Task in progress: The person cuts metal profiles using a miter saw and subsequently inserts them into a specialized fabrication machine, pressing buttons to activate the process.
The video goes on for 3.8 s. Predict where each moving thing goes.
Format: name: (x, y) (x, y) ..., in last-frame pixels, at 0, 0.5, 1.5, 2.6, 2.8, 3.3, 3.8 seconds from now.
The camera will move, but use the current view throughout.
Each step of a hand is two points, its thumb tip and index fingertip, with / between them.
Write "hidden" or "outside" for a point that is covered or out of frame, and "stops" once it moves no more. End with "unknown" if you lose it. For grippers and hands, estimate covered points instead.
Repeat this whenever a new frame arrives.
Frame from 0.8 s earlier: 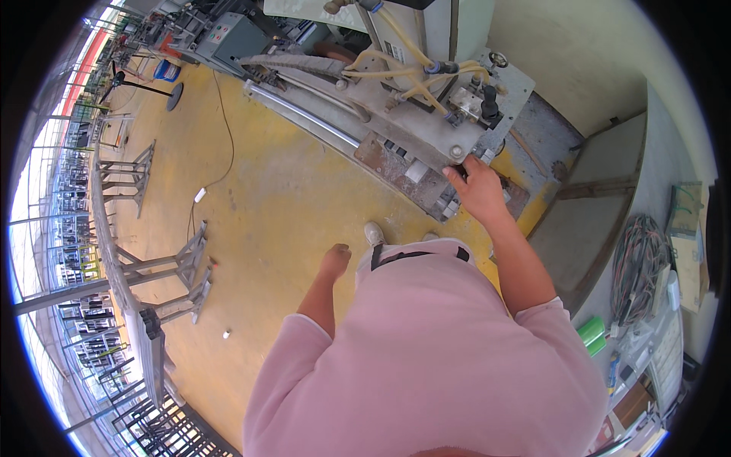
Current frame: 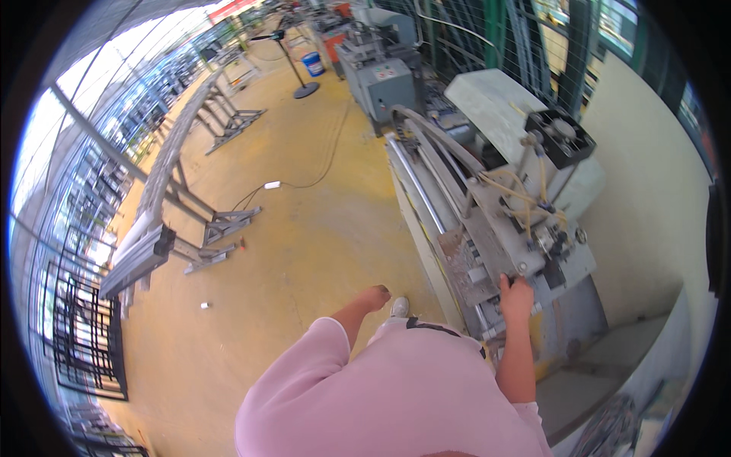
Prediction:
metal machine carriage with motor and hoses: (514, 232) (506, 226) (493, 217) (490, 203) (485, 196) (475, 184) (495, 229)
left hand: (390, 294)/(385, 295) (363, 317)/(358, 320) (373, 315)/(369, 317) (363, 309)/(360, 308) (362, 305)/(359, 304) (344, 323)/(344, 324) (345, 333)/(345, 334)
right hand: (504, 276)/(513, 284) (505, 276)/(513, 282) (497, 263)/(508, 274) (491, 245)/(503, 257) (490, 239)/(502, 249) (484, 224)/(495, 229) (486, 276)/(495, 285)

